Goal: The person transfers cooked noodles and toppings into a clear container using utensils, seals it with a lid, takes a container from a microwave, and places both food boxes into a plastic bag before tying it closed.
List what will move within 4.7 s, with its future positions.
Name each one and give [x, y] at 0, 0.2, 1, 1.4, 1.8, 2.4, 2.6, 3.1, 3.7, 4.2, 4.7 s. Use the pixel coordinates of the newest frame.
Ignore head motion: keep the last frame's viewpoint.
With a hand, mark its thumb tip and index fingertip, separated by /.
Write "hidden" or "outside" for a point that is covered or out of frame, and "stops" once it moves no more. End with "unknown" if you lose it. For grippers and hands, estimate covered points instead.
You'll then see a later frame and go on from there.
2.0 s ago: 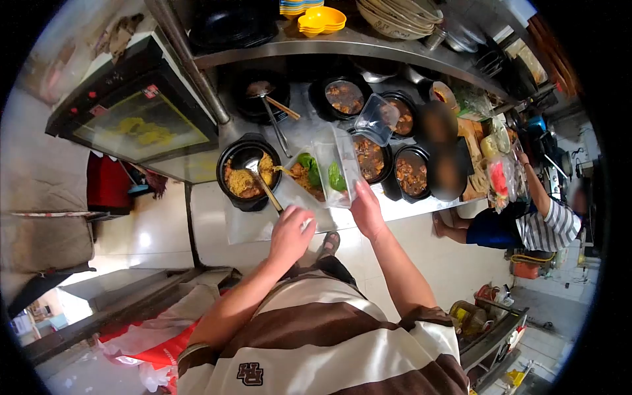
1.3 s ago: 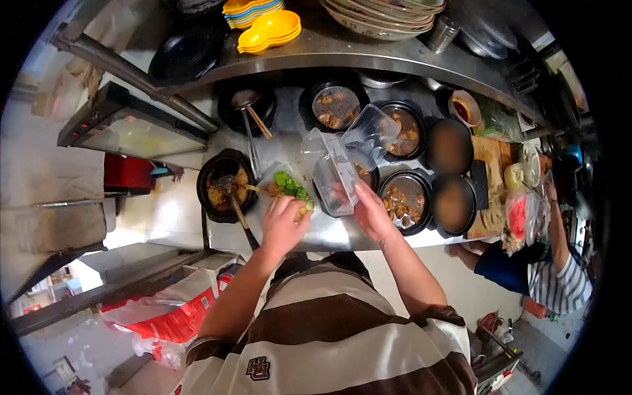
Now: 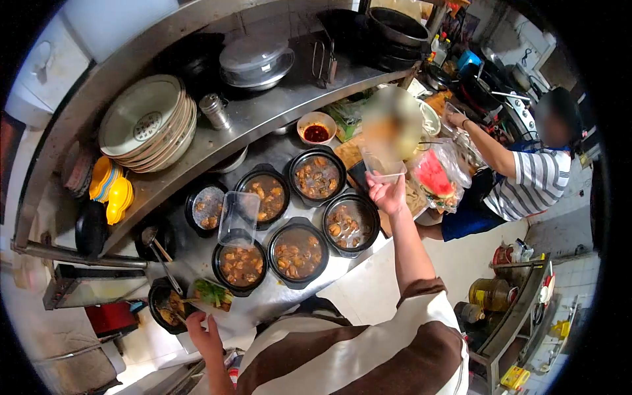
clear takeout box with food: [211, 294] [211, 294] [211, 294] [211, 294] [204, 305] [187, 318] stops
black clay pot: [170, 304] [170, 304] [170, 304] [170, 304] [170, 304] [173, 313] [171, 314] [171, 314] [175, 313] [181, 312] [181, 312]
metal ladle with black and yellow handle: [179, 315] [179, 315] [179, 315] [179, 315] [179, 315] [189, 321] [194, 321] [185, 338] [195, 338] [198, 341] [197, 343]
left hand: [210, 319]/[204, 317] [206, 328]/[200, 324] [179, 343]/[180, 340] [181, 331]/[180, 328] [184, 335]/[183, 334] [187, 339]/[186, 336] [185, 339]/[184, 336] [184, 338]/[183, 337] [188, 338]/[188, 336] [195, 338]/[195, 335] [196, 338]/[194, 332]
right hand: [404, 168]/[373, 169] [406, 165]/[373, 166] [218, 351]/[223, 338] [217, 326]/[234, 326] [217, 324]/[221, 330] [203, 345]/[197, 333] [205, 344]/[202, 331] [195, 354]/[199, 359] [201, 345]/[201, 348] [206, 351]/[207, 353] [210, 357]/[207, 357]

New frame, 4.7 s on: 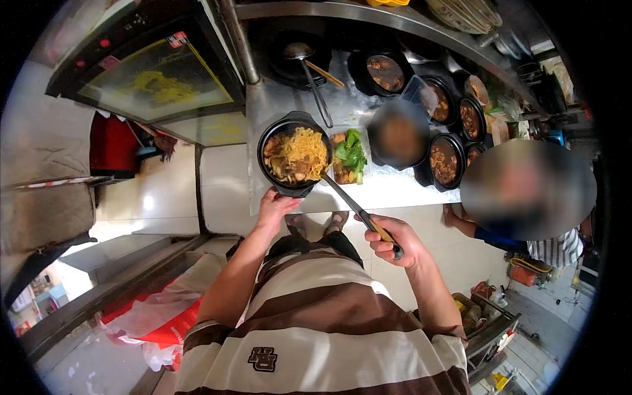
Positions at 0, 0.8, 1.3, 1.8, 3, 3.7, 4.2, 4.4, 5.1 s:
metal ladle with black and yellow handle: [344, 196] [378, 198] [384, 185] [325, 179] [337, 194] [333, 199] [389, 198] [391, 193] [354, 186]
right hand: [377, 219]/[360, 220] [384, 233]/[380, 225] [385, 240]/[388, 222] [344, 212]/[343, 190] [367, 211]/[364, 221] [365, 219]/[347, 220] [408, 232]/[393, 225] [401, 231]/[391, 223] [375, 232]/[374, 216]

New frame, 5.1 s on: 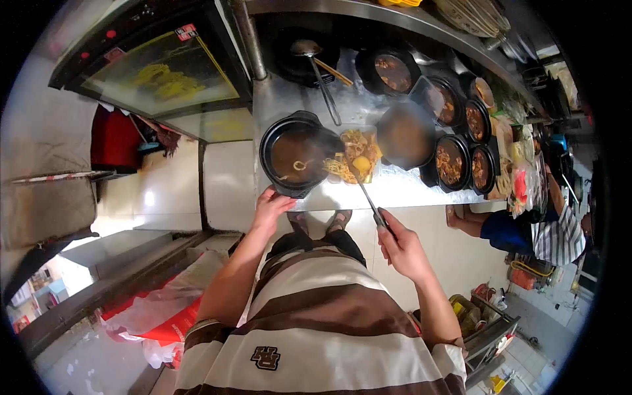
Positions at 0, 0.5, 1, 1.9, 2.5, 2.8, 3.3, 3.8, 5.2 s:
black clay pot: [297, 154] [297, 153] [301, 155] [317, 160] [365, 160] [383, 160] [410, 157] [425, 156] [291, 158]
metal ladle with black and yellow handle: [361, 185] [337, 175] [345, 164] [342, 185] [354, 187] [352, 188] [357, 192] [359, 193] [334, 197]
left hand: [288, 196]/[287, 189] [287, 192]/[289, 183] [284, 194]/[289, 187] [301, 208]/[298, 188] [339, 209]/[327, 188] [353, 209]/[339, 189] [372, 208]/[359, 182] [384, 206]/[369, 177] [274, 204]/[278, 189]
right hand: [383, 231]/[381, 215] [368, 208]/[364, 186] [404, 170]/[383, 160] [371, 222]/[375, 207] [377, 220]/[379, 217] [373, 221]/[374, 218] [372, 227]/[367, 223] [370, 233]/[361, 231] [364, 243]/[366, 243]

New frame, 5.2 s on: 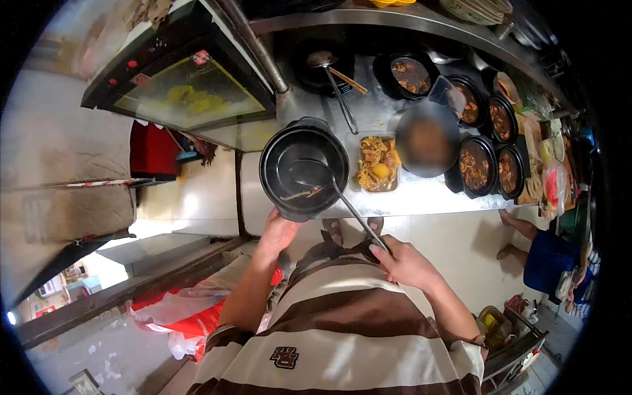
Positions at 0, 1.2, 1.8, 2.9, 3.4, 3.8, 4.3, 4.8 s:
black clay pot: [304, 169] [311, 164] [314, 136] [312, 130] stops
metal ladle with black and yellow handle: [348, 204] [338, 204] [405, 181] [408, 203] [393, 176] [320, 156] [300, 152] [299, 163]
pair of wooden chopsticks: [348, 81] [348, 81] [348, 81] [348, 81] [348, 81] [348, 81] [348, 81] [456, 97]
left hand: [293, 211]/[299, 197] [294, 205]/[298, 190] [306, 178]/[307, 168] [302, 169]/[301, 159] [301, 168]/[299, 157] [317, 180]/[323, 188] [301, 186]/[294, 182] [273, 190]/[261, 183]
right hand: [374, 250]/[380, 251] [368, 222]/[351, 245] [409, 227]/[408, 235] [449, 235]/[449, 216] [422, 222]/[428, 202] [326, 202]/[338, 175] [365, 91]/[352, 66] [433, 82]/[421, 89]

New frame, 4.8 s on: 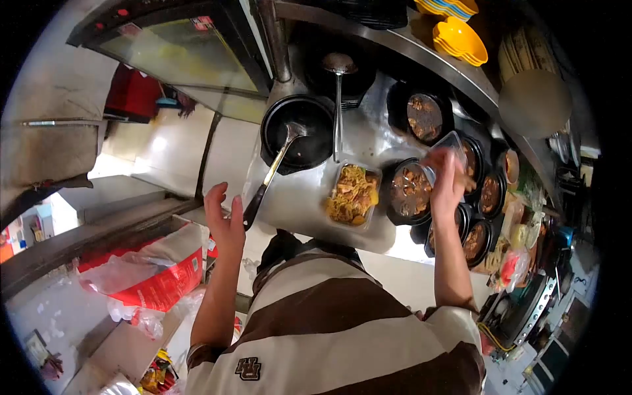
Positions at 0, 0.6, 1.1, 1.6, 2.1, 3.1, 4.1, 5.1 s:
pair of wooden chopsticks: [462, 180] [320, 235] [345, 254] [319, 228] [295, 174] [288, 169] stops
clear plastic lid: [446, 153] [446, 153] [446, 153] [446, 153] [446, 153] [455, 167] [358, 225] [366, 235]
left hand: [236, 199]/[226, 187] [239, 236]/[243, 226] [242, 238]/[248, 231] [237, 231]/[241, 224] [254, 247]/[260, 239] [331, 235]/[330, 236] [354, 189]/[353, 183] [350, 199]/[355, 191]
right hand: [448, 156]/[432, 153] [308, 259]/[309, 252] [352, 273]/[348, 262] [321, 244]/[323, 238] [303, 202]/[308, 183] [444, 201]/[453, 195] [369, 253]/[363, 256] [361, 268]/[371, 265]

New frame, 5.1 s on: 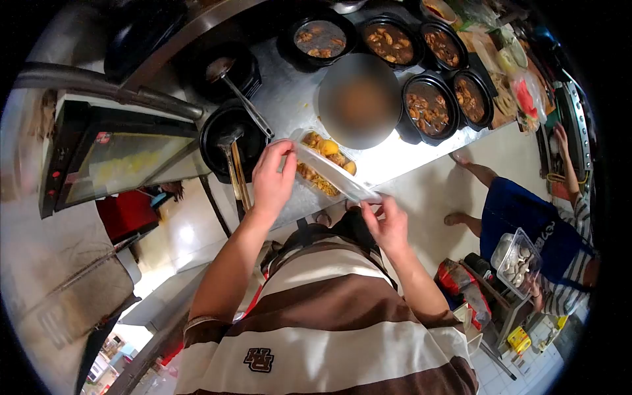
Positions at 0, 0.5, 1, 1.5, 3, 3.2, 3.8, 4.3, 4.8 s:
clear takeout box with food: [324, 164] [324, 164] [324, 164] [324, 164] [328, 166] [336, 169] [337, 170] [339, 168] [344, 170]
clear plastic lid: [334, 173] [388, 187] [316, 193] [323, 171] [324, 166] [334, 169] stops
left hand: [293, 155]/[289, 146] [312, 193]/[314, 190] [285, 189]/[284, 172] [292, 166]/[287, 149] [293, 151]/[292, 146] [300, 164]/[297, 160] [299, 168]/[295, 165] [301, 159]/[299, 144] [320, 179]/[323, 152]
right hand: [365, 206]/[373, 196] [395, 211]/[396, 210] [351, 220]/[354, 215] [353, 210]/[355, 204] [355, 182]/[357, 184] [369, 176]/[369, 178] [369, 180]/[374, 179] [366, 171]/[369, 169] [357, 182]/[361, 152]

